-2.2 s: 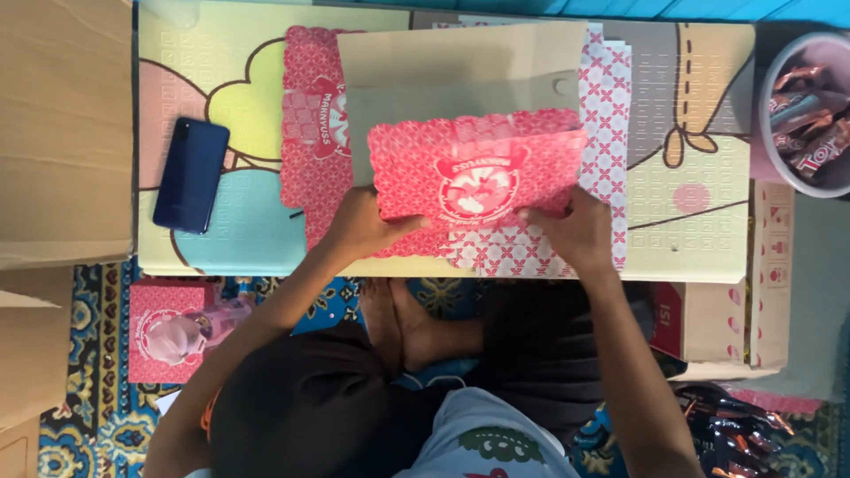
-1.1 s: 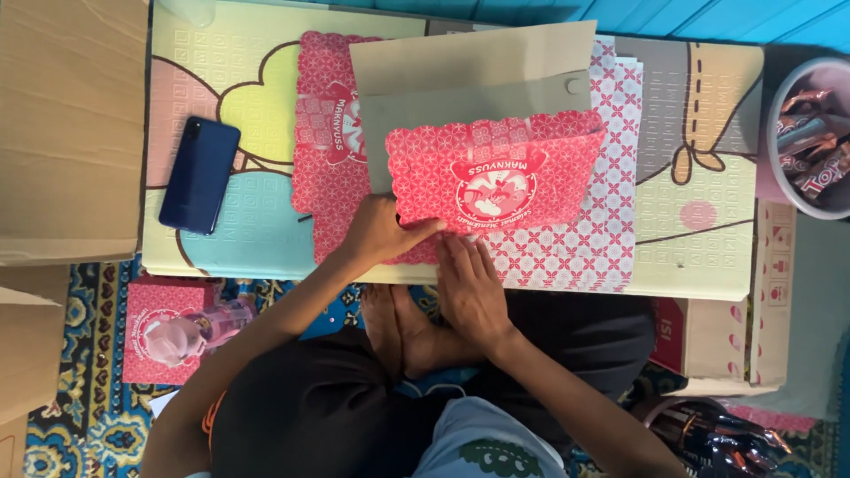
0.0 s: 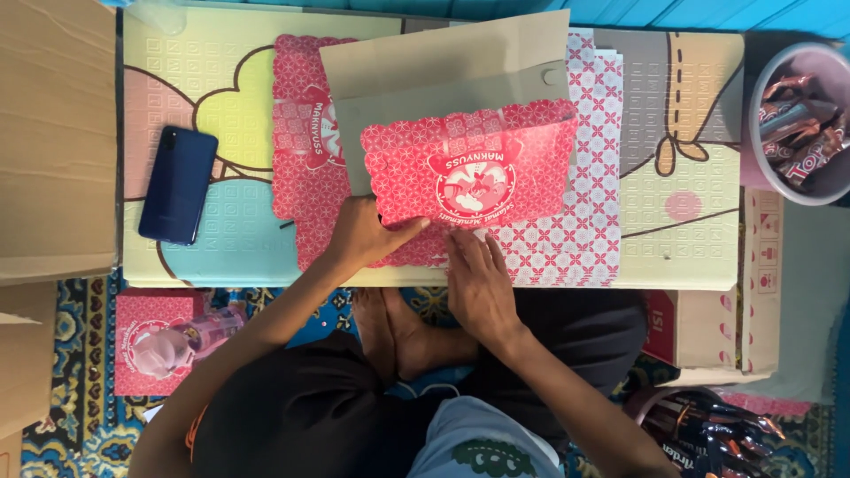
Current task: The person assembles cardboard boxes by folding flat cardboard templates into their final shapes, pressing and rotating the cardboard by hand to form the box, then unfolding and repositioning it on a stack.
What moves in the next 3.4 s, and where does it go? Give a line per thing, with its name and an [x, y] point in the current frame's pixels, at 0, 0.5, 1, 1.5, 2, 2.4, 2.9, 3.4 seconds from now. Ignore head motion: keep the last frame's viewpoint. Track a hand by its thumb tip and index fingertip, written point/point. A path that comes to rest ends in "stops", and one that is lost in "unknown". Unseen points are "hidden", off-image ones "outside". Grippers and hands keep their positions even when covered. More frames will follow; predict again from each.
right hand: [452, 266]/[445, 238] [460, 263]/[450, 237] [472, 263]/[458, 236] [479, 262]/[466, 232] [488, 263]/[478, 229] [495, 260]/[487, 228] [510, 257]/[502, 227] [518, 256]/[510, 226]

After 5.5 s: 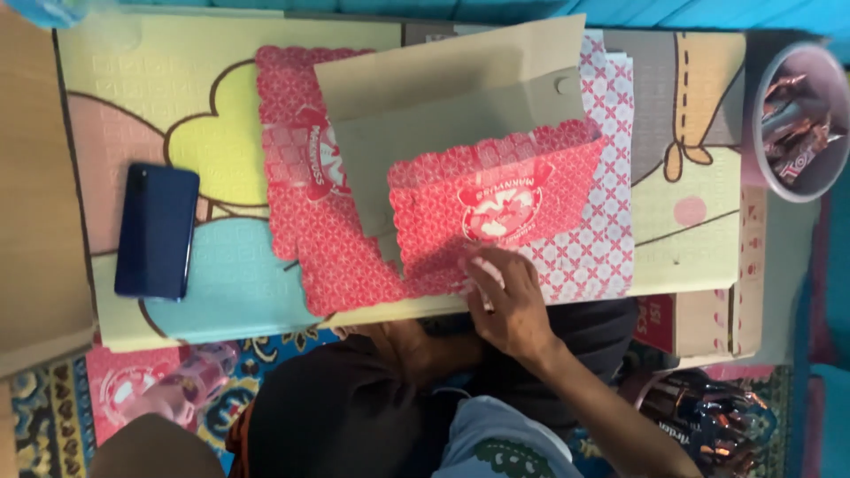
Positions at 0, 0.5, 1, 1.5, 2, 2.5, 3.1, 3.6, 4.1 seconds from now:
pink patterned cardboard box template: [467, 157] [490, 147] [504, 142] [493, 139] [480, 137] [469, 130] [469, 125] [468, 136] [465, 143]
right hand: [470, 284]/[464, 263] [468, 279]/[461, 260] [473, 276]/[467, 258] [476, 287]/[474, 269] [477, 283]/[472, 262] [488, 276]/[482, 252] [512, 260]/[505, 241] [531, 259]/[525, 239] [543, 257]/[538, 239]

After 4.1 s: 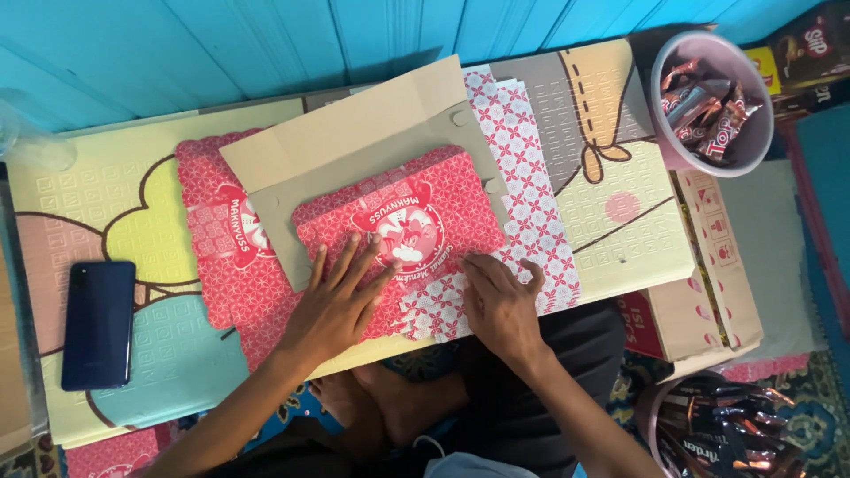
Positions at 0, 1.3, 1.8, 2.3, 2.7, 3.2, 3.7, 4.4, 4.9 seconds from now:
pink patterned cardboard box template: [372, 193] [402, 190] [400, 195] [392, 199] [388, 195] [378, 211] [379, 216] [383, 219] [378, 214]
left hand: [378, 297]/[400, 265] [387, 298]/[392, 278] [262, 264]/[245, 229] [357, 286]/[351, 284] [364, 300]/[359, 295] [354, 311]/[349, 316] [355, 325]/[349, 319] [341, 335]/[333, 340] [331, 333]/[330, 327]
right hand: [470, 281]/[461, 265] [497, 238]/[468, 276] [506, 231]/[480, 266] [489, 222]/[479, 263] [388, 287]/[392, 324] [366, 300]/[379, 341] [369, 296]/[382, 346] [413, 288]/[396, 332] [440, 286]/[408, 333]

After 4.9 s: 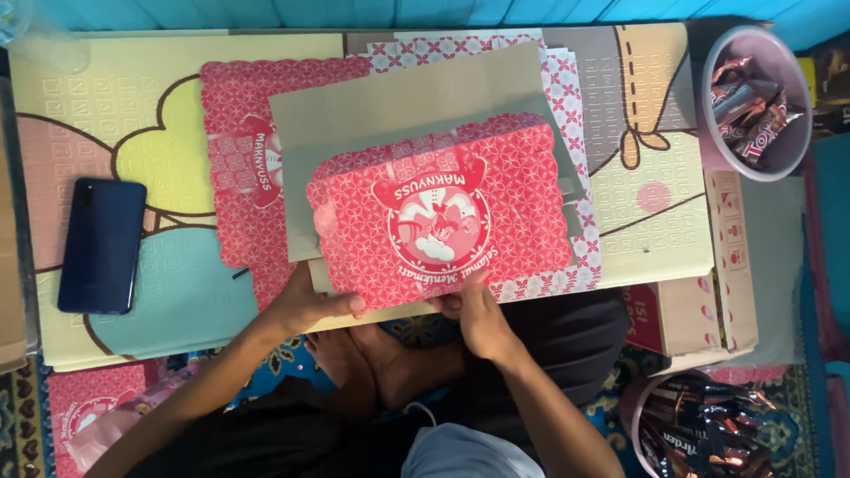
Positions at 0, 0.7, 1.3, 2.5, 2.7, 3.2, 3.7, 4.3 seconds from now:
pink patterned cardboard box template: [425, 183] [421, 193] [423, 193] [435, 197] [441, 204] [445, 209] [462, 224] [472, 229]
left hand: [371, 297]/[370, 291] [350, 294]/[351, 264] [295, 270]/[347, 272] [414, 278]/[411, 301] [426, 288]/[400, 317] [404, 266]/[379, 302] [413, 283]/[421, 321] [398, 270]/[379, 310]
right hand: [474, 264]/[432, 308] [511, 253]/[451, 299] [523, 261]/[466, 292] [442, 296]/[435, 323] [442, 307]/[437, 330] [441, 294]/[438, 332] [433, 290]/[425, 322] [436, 295]/[427, 323]

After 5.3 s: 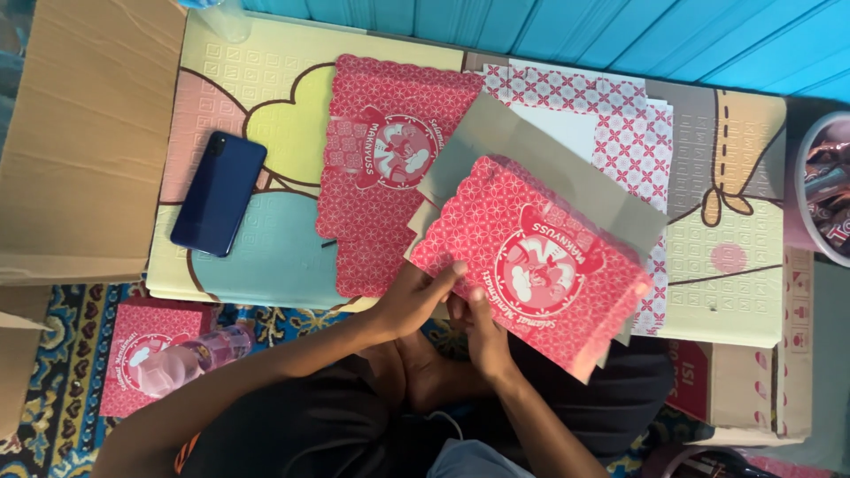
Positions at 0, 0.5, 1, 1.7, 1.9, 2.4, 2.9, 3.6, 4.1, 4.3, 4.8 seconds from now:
pink patterned cardboard box template: [538, 242] [526, 215] [514, 214] [484, 194] [473, 189] [453, 181] [487, 229] [545, 229] [541, 232] stops
left hand: [461, 265]/[449, 302] [483, 274]/[461, 309] [467, 260]/[450, 301] [458, 260]/[444, 297] [483, 279]/[459, 309] [468, 279]/[460, 300] [478, 317]/[498, 275] [474, 242]/[459, 189] [470, 229]/[452, 185] [469, 235]/[450, 184] [461, 248]/[456, 202]
right hand: [478, 285]/[454, 315] [484, 279]/[458, 316] [506, 285]/[465, 318] [513, 289]/[462, 315] [499, 283]/[455, 313] [495, 287]/[454, 316] [579, 293]/[570, 304] [522, 266]/[547, 227] stops

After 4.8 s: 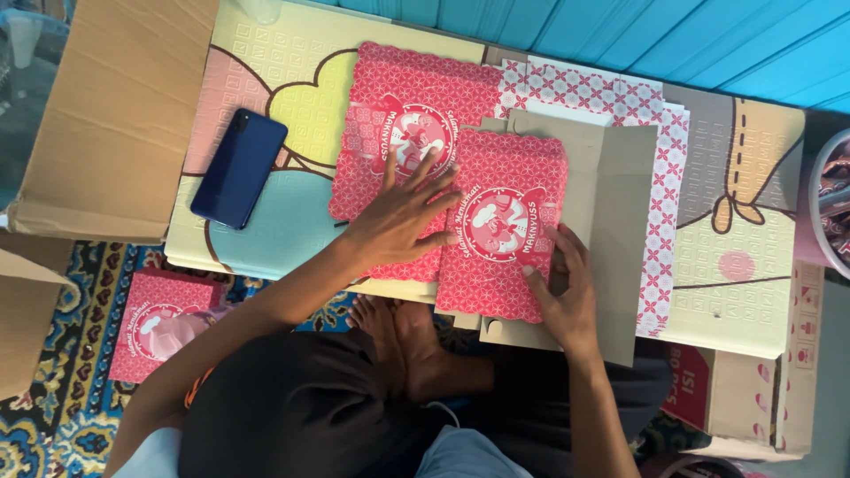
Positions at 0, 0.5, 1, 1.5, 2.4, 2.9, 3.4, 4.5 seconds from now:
pink patterned cardboard box template: [545, 235] [546, 233] [547, 229] [549, 227] [552, 226] [552, 226] [559, 228] [520, 246]
left hand: [460, 241]/[458, 196] [454, 252]/[452, 211] [455, 263]/[446, 228] [443, 273]/[443, 240] [437, 297]/[445, 267] [437, 301]/[444, 277] [444, 303]/[450, 284] [413, 239]/[404, 183]
right hand: [520, 269]/[545, 230] [524, 267]/[546, 228] [527, 261]/[546, 226] [529, 262]/[548, 226] [531, 260]/[549, 226] [531, 260]/[552, 227] [539, 260]/[559, 228] [628, 263]/[671, 231]

